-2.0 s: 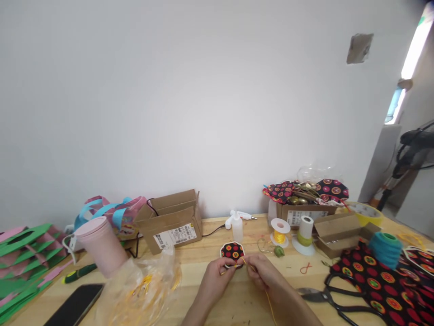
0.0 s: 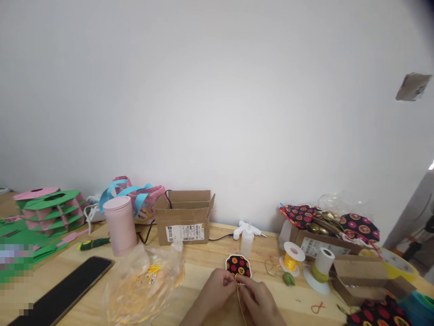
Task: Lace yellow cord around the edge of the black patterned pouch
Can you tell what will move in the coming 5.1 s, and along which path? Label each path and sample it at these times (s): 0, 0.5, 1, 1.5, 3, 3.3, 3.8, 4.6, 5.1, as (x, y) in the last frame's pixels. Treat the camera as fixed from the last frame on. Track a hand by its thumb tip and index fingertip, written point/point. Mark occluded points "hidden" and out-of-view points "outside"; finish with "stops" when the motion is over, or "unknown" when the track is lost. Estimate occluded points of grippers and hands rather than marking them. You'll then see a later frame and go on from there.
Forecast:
left hand: (237, 282)/(237, 292) (236, 284)/(235, 283) (236, 281)/(235, 279) (236, 282)/(237, 280) (237, 288)/(238, 282) (239, 287)/(240, 284) (237, 286)/(239, 285) (238, 287)/(241, 285) (238, 285)/(240, 290)
right hand: (240, 286)/(235, 277) (240, 286)/(236, 290) (240, 286)/(235, 293) (240, 279)/(237, 297) (272, 281)/(269, 274) (241, 294)/(238, 287) (251, 286)/(247, 288) (256, 281)/(249, 280) (260, 287)/(249, 284)

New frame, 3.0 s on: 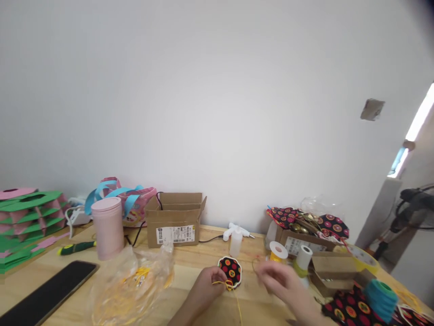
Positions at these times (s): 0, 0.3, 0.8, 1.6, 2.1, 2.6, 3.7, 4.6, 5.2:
right hand: (258, 278)/(256, 272) (229, 294)/(226, 288) (238, 286)/(235, 288) (244, 280)/(237, 280) (247, 286)/(236, 284) (236, 286)/(232, 291) (241, 284)/(237, 290) (235, 288)/(231, 288) unknown

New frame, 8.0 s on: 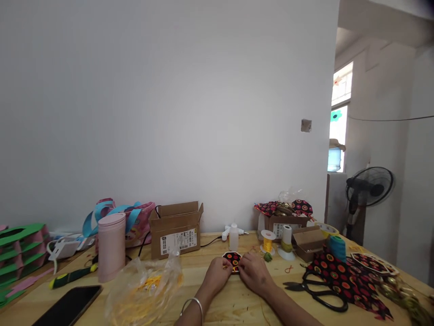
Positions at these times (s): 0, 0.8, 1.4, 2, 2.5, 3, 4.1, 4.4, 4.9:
yellow cord: (234, 271) (237, 263) (237, 263) (240, 263) (238, 263) (238, 261) (235, 264) (237, 264) (239, 265)
left hand: (231, 265)/(233, 269) (237, 261)/(240, 262) (237, 260)/(241, 259) (239, 262)/(240, 263) (238, 262)/(240, 263) (237, 260)/(239, 263) (234, 262)/(236, 267) stops
right hand: (242, 265)/(239, 268) (241, 259)/(239, 263) (243, 259)/(240, 262) (244, 257)/(242, 260) (241, 258)/(239, 261) (242, 257)/(240, 260) (238, 262)/(236, 265) (239, 259)/(238, 264) (242, 261)/(241, 263)

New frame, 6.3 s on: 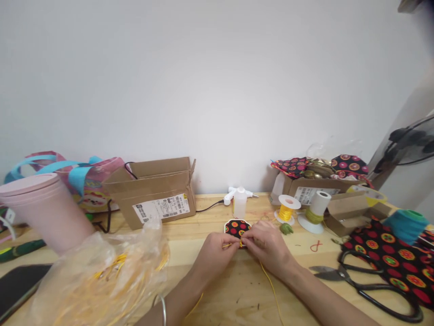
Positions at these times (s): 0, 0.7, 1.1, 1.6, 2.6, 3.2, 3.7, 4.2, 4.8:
yellow cord: (241, 242) (243, 241) (244, 243) (247, 242) (252, 244) (251, 242) (248, 240) (246, 238) (239, 248)
left hand: (239, 242)/(249, 244) (238, 240)/(244, 245) (238, 243)/(240, 250) (239, 243)/(241, 249) (242, 243)/(246, 249) (239, 241)/(239, 246) (238, 240)/(238, 243) (236, 238)/(235, 244) (238, 245)/(239, 259)
right hand: (245, 237)/(243, 242) (249, 236)/(248, 241) (250, 238)/(255, 246) (252, 233)/(259, 248) (258, 238)/(248, 231) (259, 234)/(248, 229) (257, 243)/(254, 242) (257, 230)/(261, 233) (242, 256)/(231, 243)

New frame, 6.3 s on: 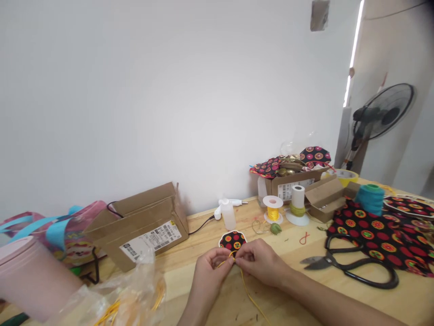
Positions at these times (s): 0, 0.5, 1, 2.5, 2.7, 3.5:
yellow cord: (234, 260) (240, 262) (244, 263) (237, 263) (238, 262) (237, 255)
left hand: (235, 259)/(233, 254) (237, 262)/(233, 257) (236, 262)/(235, 256) (235, 260)/(237, 264) (235, 260)/(240, 261) (234, 258)/(238, 252)
right hand: (240, 259)/(238, 267) (248, 260)/(254, 263) (282, 201)/(281, 219) (241, 271)/(236, 256) (244, 264)/(240, 263) (240, 247)/(240, 253)

